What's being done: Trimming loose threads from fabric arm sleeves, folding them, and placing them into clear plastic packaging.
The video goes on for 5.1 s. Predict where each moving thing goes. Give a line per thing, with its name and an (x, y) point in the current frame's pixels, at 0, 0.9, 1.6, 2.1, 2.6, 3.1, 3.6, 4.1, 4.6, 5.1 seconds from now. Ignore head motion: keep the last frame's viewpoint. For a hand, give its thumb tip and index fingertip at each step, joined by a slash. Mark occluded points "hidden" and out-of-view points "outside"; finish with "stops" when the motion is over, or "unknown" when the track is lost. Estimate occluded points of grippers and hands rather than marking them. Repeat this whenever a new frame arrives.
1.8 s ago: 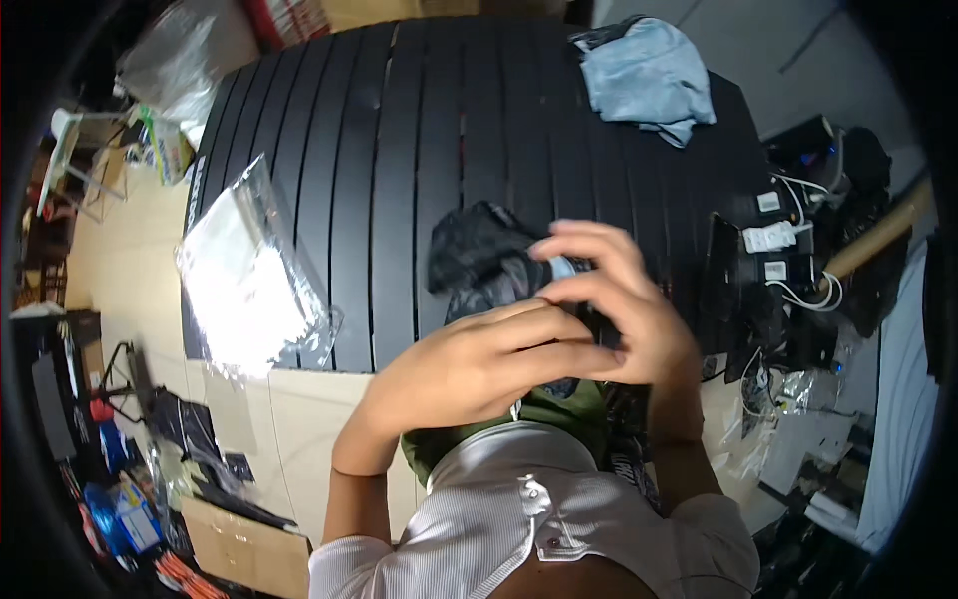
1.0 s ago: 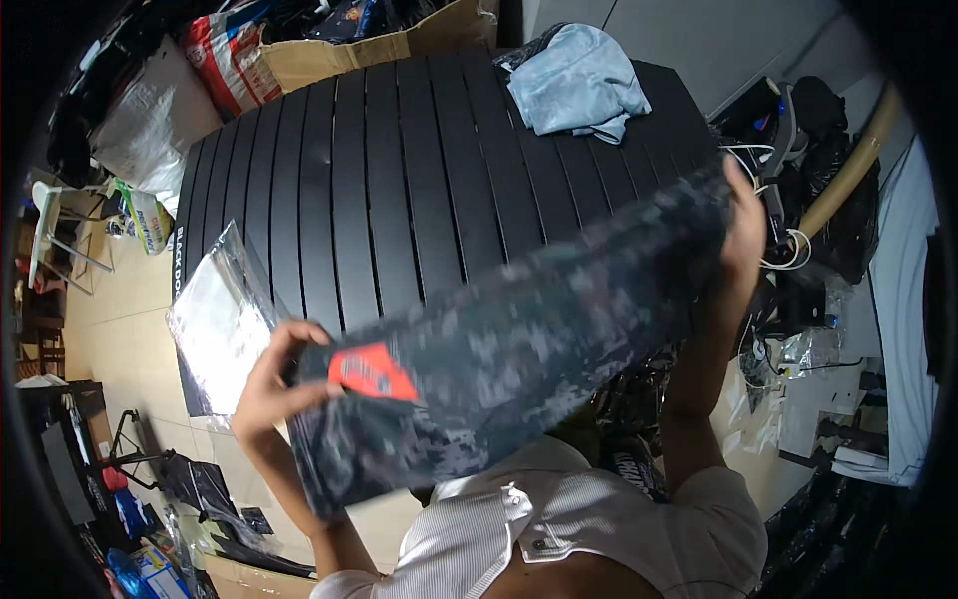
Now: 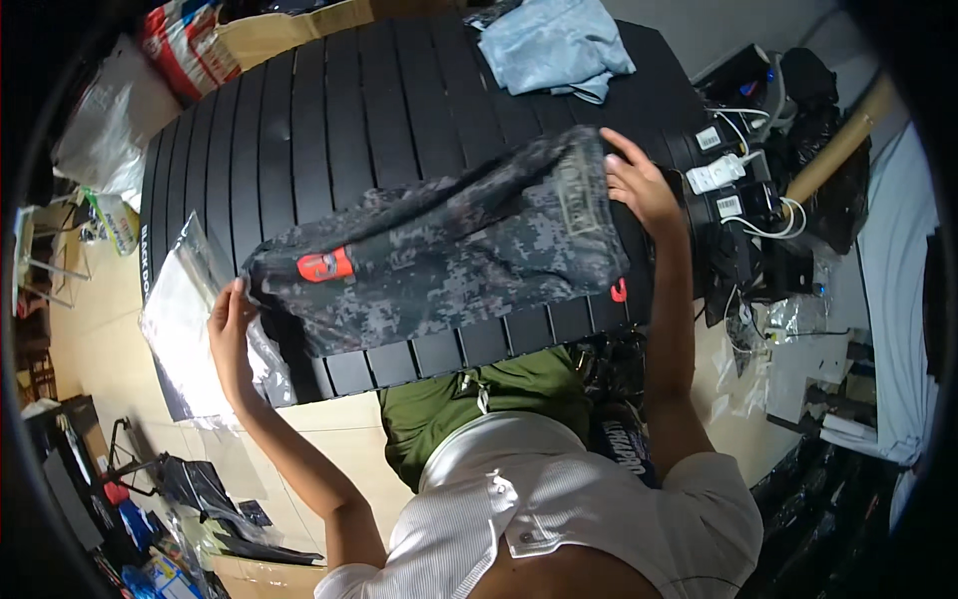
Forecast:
camouflage arm sleeves: (446, 255) (445, 253) (458, 267) (441, 255) (422, 251) (395, 264) (395, 268) (396, 268) (384, 265) (362, 179)
left hand: (238, 284)/(248, 283) (262, 271)/(265, 264) (276, 285)/(284, 302) (186, 327)/(195, 329) (185, 297)/(195, 295) (232, 316)/(231, 319) (224, 311)/(231, 317) (209, 331)/(218, 325) (151, 349)/(156, 337) (109, 282)/(116, 260)
right hand: (612, 164)/(603, 142) (598, 176)/(583, 160) (599, 203)/(587, 189) (654, 186)/(648, 160) (638, 186)/(637, 159) (593, 252)/(606, 222) (536, 191)/(550, 164) (578, 200)/(567, 171) (653, 146)/(647, 115) (689, 82)/(690, 46)

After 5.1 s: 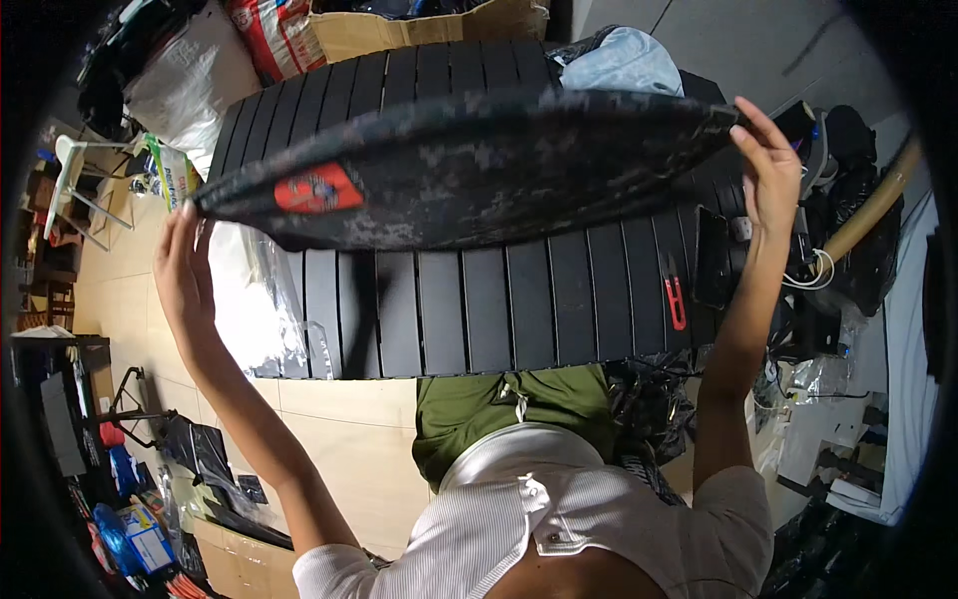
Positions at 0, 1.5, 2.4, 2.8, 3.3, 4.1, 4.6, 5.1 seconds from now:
camouflage arm sleeves: (464, 172) (490, 121) (485, 216) stops
left hand: (180, 216)/(191, 199) (185, 196)/(180, 170) (307, 213)/(296, 203) (314, 204)/(299, 192) (311, 226)/(306, 237) (307, 218)/(308, 244) (307, 202)/(312, 209) (314, 200)/(310, 202)
right hand: (736, 132)/(739, 100) (731, 152)/(727, 138) (632, 171)/(636, 162) (627, 162)/(637, 149) (633, 194)/(642, 181) (644, 172)/(642, 174) (645, 163)/(642, 163) (633, 165)/(635, 162)

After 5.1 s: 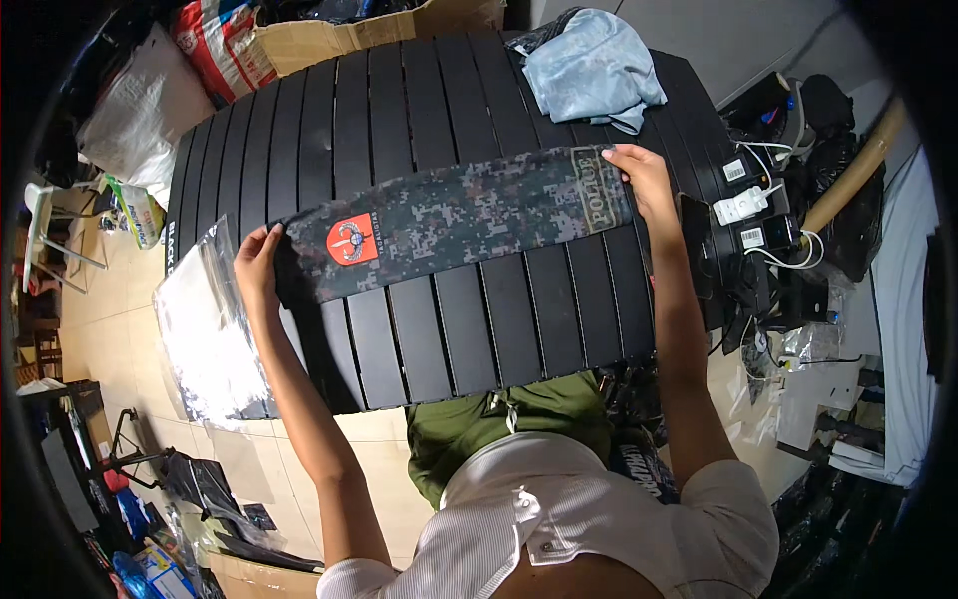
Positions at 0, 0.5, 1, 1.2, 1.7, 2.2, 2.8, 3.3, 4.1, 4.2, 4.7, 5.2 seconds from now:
camouflage arm sleeves: (457, 217) (456, 214) (448, 215) (448, 215) (454, 214) (423, 218) (516, 52) (473, 224) (467, 236) (467, 235) (464, 234) (477, 227)
left hand: (274, 228)/(271, 230) (279, 218)/(265, 213) (323, 225)/(317, 204) (335, 234)/(321, 205) (434, 199)/(436, 185) (541, 169)/(547, 185) outside (310, 267)/(323, 263) (315, 266)/(301, 258) (312, 268)/(298, 260) (288, 272)/(278, 262) (360, 266)/(331, 232)
right hand: (607, 154)/(608, 150) (593, 143)/(604, 146) (566, 174)/(566, 142) (563, 190)/(565, 152) (597, 191)/(619, 195) (550, 209)/(559, 197) (660, 183)/(575, 137) (625, 189)/(605, 178) (604, 176)/(608, 161) (611, 175)/(617, 164) (621, 145)/(624, 135) (592, 173)/(606, 143)

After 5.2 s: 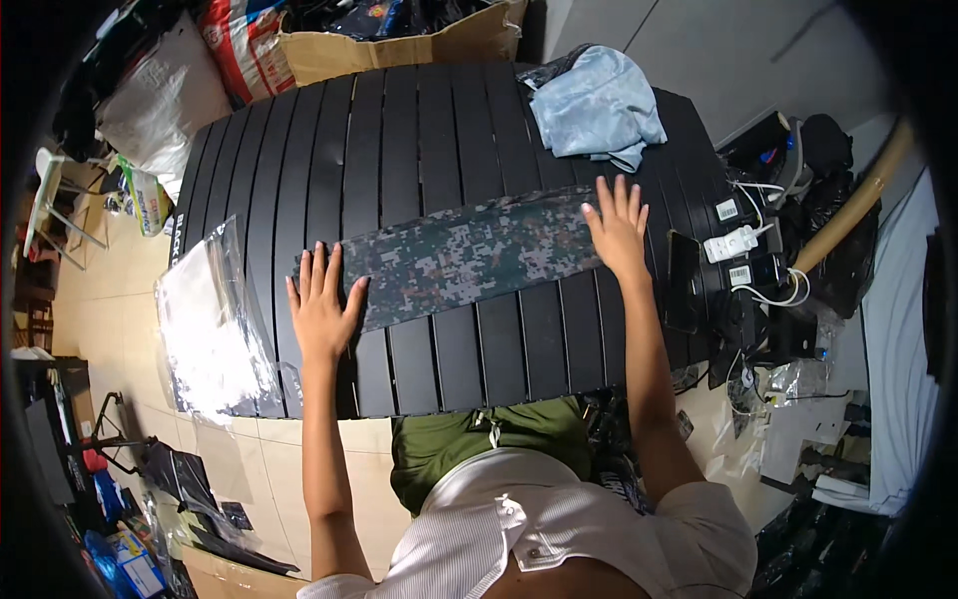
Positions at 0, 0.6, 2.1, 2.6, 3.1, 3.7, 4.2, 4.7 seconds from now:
camouflage arm sleeves: (472, 253) (444, 258) (397, 269) (389, 267) (430, 268) (458, 336) (453, 322) (452, 308)
left hand: (358, 282)/(333, 247) (477, 235)/(496, 226) (318, 274)/(306, 272) (394, 283)/(363, 255) (432, 288)/(440, 246) (444, 434)/(465, 407) (405, 318)/(405, 315) (406, 279)/(393, 264)
right hand: (585, 208)/(601, 179) (589, 209)/(606, 202) (576, 245)/(568, 226) (445, 251)/(428, 229) (519, 365)/(515, 327) (517, 425)/(497, 403) (495, 302)/(486, 285) (474, 270)/(478, 243)

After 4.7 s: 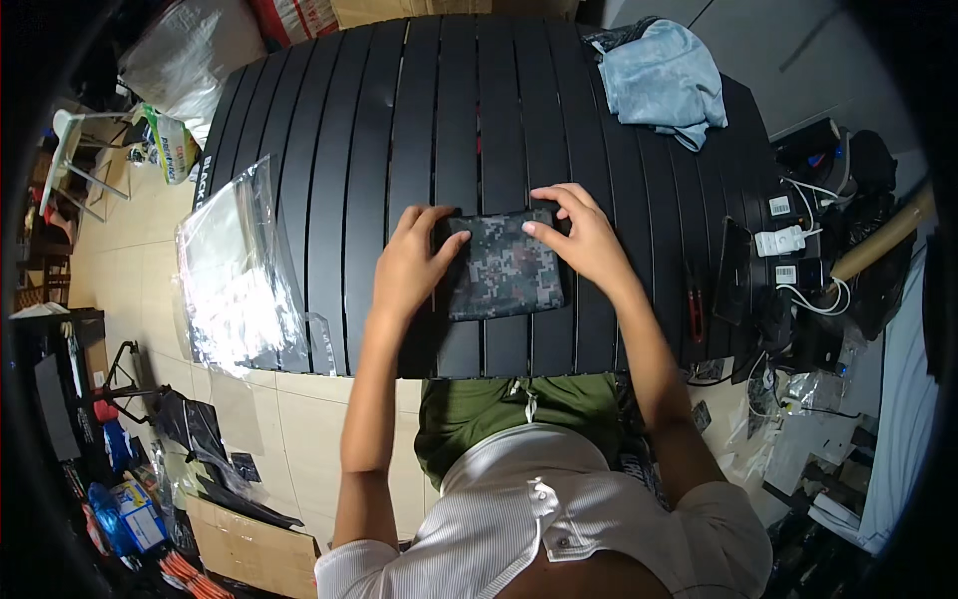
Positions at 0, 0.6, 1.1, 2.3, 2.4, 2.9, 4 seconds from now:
camouflage arm sleeves: (504, 267) (532, 220) (535, 224) stops
stack of clear plastic bags: (239, 273) (239, 273) (239, 273) (239, 273) (239, 280) (265, 248) (265, 252)
left hand: (459, 231)/(444, 214) (481, 239)/(484, 213) (503, 278)/(513, 257) (323, 292)/(308, 281) (278, 314)/(245, 306) (345, 229)/(299, 246) (369, 291)/(360, 247)
right hand: (532, 229)/(539, 201) (574, 237)/(559, 198) (573, 281)/(570, 259) (574, 401)/(571, 401) (586, 416)/(585, 418) (703, 583)/(707, 585) (466, 333)/(429, 324)

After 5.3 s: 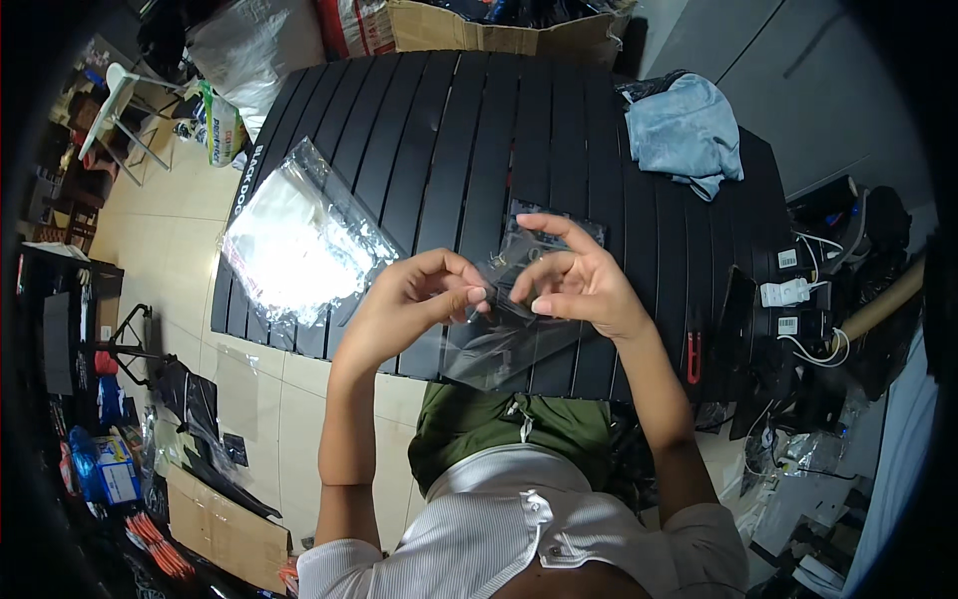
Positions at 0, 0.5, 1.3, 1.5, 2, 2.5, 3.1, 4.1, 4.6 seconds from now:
camouflage arm sleeves: (557, 237) (557, 237) (557, 237) (557, 237) (557, 237) (557, 237) (557, 237) (578, 238) (560, 260)
single clear plastic bag: (506, 322) (503, 317) (485, 345) (481, 339) (502, 275) (520, 215) (440, 207) (466, 172) (477, 170)
left hand: (477, 294)/(475, 288) (474, 299)/(474, 293) (489, 317)/(497, 318) (471, 276)/(493, 285) (506, 286)/(524, 238) (534, 322)/(571, 289) (440, 246)/(459, 215) (475, 198)/(482, 187) (474, 208)/(505, 168)
right hand: (541, 308)/(522, 221) (533, 317)/(526, 305) (511, 397)/(494, 379) (509, 376)/(499, 363) (503, 322)/(493, 290) (492, 271)/(495, 216) (492, 312)/(477, 278) (597, 243)/(617, 243) (588, 255)/(567, 250)

